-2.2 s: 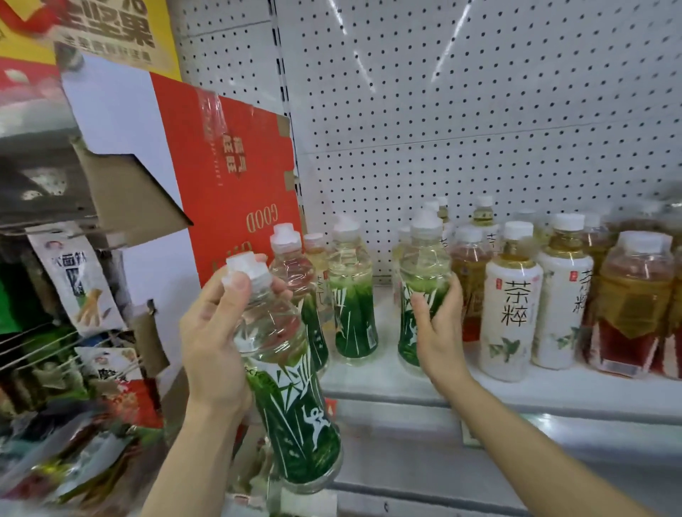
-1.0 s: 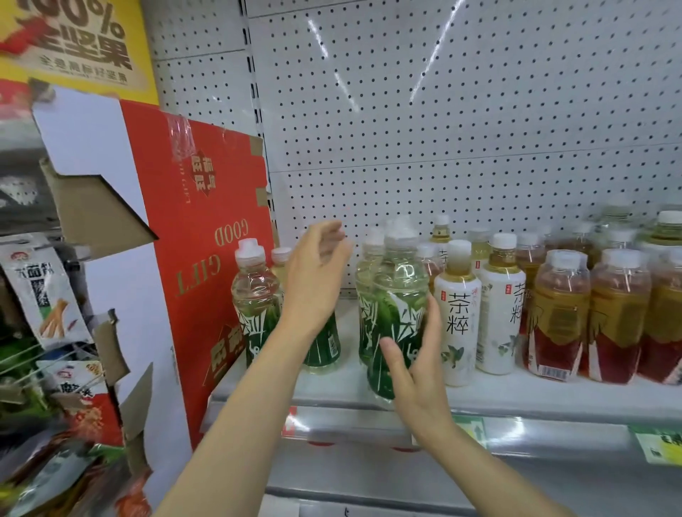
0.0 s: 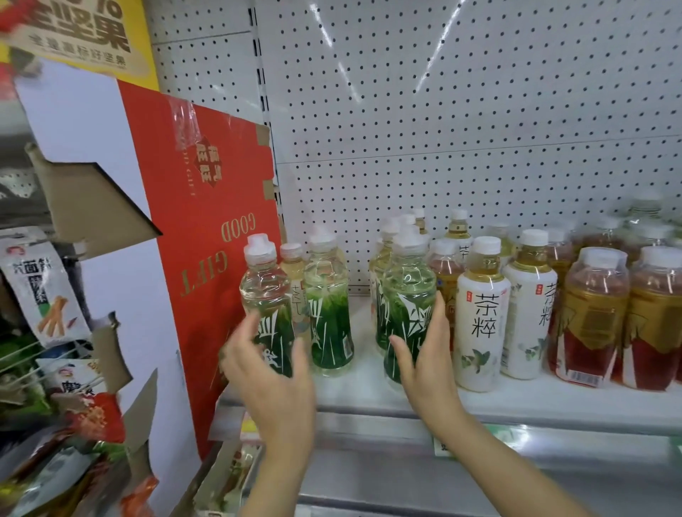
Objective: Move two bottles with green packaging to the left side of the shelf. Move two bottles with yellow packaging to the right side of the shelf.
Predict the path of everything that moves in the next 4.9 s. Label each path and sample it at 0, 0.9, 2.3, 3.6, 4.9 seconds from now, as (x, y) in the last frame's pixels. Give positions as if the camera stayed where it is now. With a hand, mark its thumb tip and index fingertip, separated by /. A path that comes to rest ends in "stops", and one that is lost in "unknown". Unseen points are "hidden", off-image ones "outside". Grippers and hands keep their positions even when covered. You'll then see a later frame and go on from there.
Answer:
clear bottle with green label: (266, 309) (357, 313) (361, 318) stops
yellow tea bottle with grapefruit label: (295, 286) (295, 286) (300, 297) (388, 371) outside
yellow tea bottle with grapefruit label: hidden hidden hidden (284, 260) outside
left hand: (301, 339)/(256, 310) (370, 335)/(342, 304) (297, 238)/(300, 246) (295, 254)/(276, 251) outside
right hand: (392, 332)/(434, 289) (375, 291)/(406, 241) (287, 309)/(323, 242) (386, 388)/(426, 316) outside

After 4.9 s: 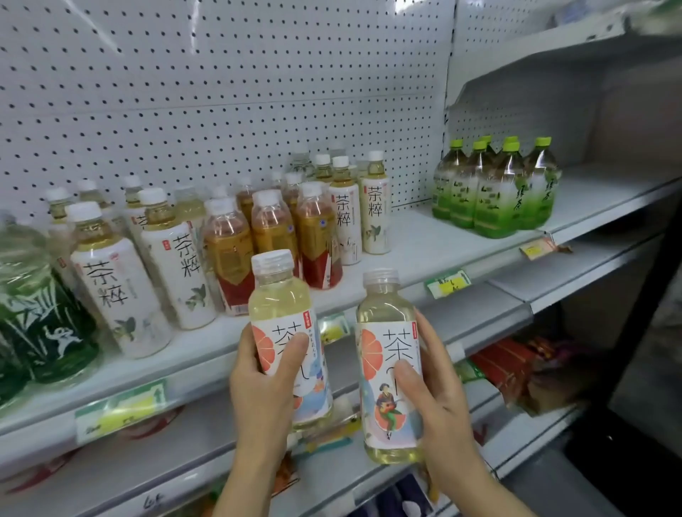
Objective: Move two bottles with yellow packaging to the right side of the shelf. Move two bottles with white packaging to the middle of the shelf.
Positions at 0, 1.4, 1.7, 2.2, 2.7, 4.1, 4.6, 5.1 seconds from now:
yellow tea bottle with grapefruit label: (388, 368) (446, 212) (449, 209) (446, 216) stops
yellow tea bottle with grapefruit label: (288, 341) (411, 222) (416, 218) stops
tea bottle with white label: (344, 211) (344, 211) (344, 211) (350, 217) (388, 152) (109, 297) (140, 288) (144, 291)
tea bottle with white label: (375, 205) (375, 205) (375, 205) (377, 206) (381, 154) (219, 271) (181, 266) (183, 269)
left hand: (299, 333)/(284, 317) (429, 214)/(408, 196) (432, 205)/(397, 194) (345, 172)/(329, 167) (367, 86)/(354, 83) (52, 219)/(55, 210) (105, 208)/(97, 200) (128, 219)/(94, 197)
right hand: (395, 364)/(407, 313) (450, 220)/(452, 183) (456, 208)/(454, 180) (374, 171)/(378, 163) (384, 94)/(382, 98) (199, 178)/(181, 182) (161, 183)/(148, 175) (154, 202)/(149, 192)

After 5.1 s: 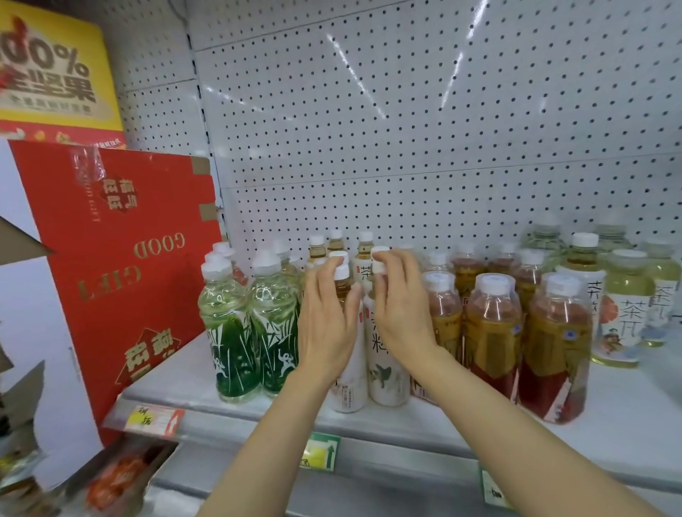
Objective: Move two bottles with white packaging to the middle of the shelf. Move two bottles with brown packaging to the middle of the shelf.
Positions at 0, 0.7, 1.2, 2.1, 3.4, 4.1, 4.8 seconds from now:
yellow tea bottle with grapefruit label: (405, 269) (405, 269) hidden hidden (402, 287) (406, 175) (433, 220)
brown and gold drink bottle: (442, 325) (442, 325) (442, 325) (439, 343) (480, 341) stops
brown and gold drink bottle: (493, 336) (493, 336) (490, 347) (499, 297) (499, 297) hidden hidden
brown and gold drink bottle: (556, 349) (556, 349) (554, 347) (542, 346) (556, 309) (552, 335) (552, 335)
brown and gold drink bottle: hidden hidden hidden hidden hidden (313, 279) (315, 298)
left hand: (355, 282)/(337, 256) (365, 252)/(357, 239) (509, 307)/(505, 275) (444, 312)/(449, 288) (400, 261)/(409, 243) (412, 116)/(396, 129) (321, 281)/(335, 274)
right hand: (379, 270)/(377, 257) (467, 275)/(470, 249) (526, 317)/(583, 268) (518, 356)/(561, 289) (484, 307)/(487, 275) (398, 197)/(438, 149) (423, 217)/(438, 195)

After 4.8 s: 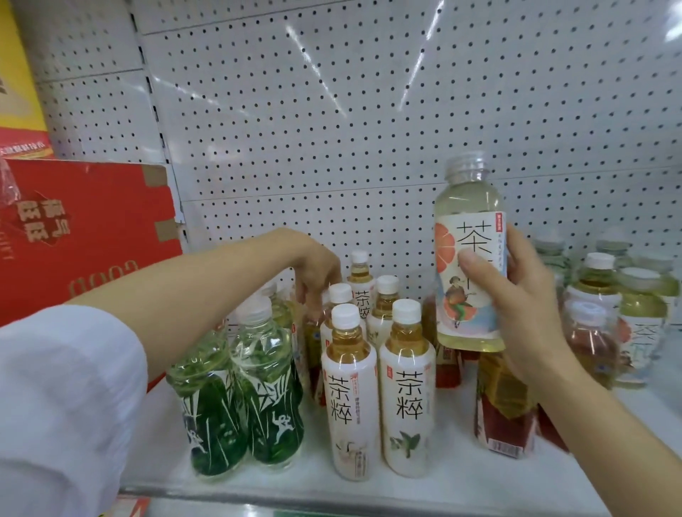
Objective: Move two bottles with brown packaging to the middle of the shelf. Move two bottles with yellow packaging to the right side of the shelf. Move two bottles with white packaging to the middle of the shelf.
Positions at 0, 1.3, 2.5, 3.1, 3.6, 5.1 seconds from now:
yellow tea bottle with grapefruit label: (469, 256) outside outside outside outside outside
tea bottle with white label: (597, 293) (597, 293) (597, 293) (597, 293) (597, 293) outside
brown and gold drink bottle: (317, 346) (458, 334) (582, 415) (575, 406) stops
left hand: (315, 315)/(328, 302) (404, 179)/(395, 181) (581, 346)/(552, 322) outside outside outside
right hand: (461, 255)/(467, 223) outside outside outside outside outside

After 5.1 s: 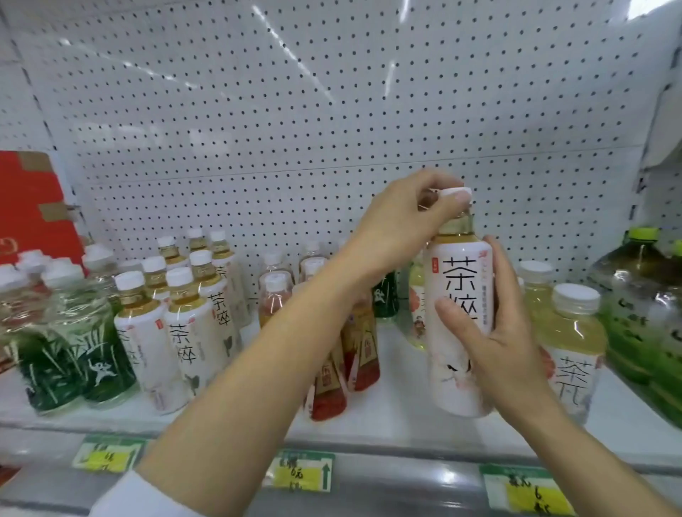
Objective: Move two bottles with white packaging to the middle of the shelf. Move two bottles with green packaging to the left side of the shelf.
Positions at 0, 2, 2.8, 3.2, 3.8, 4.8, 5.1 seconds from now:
tea bottle with white label: (460, 309) hidden hidden outside stops
clear bottle with green label: (386, 290) hidden hidden hidden (178, 356) (147, 355) (66, 361)

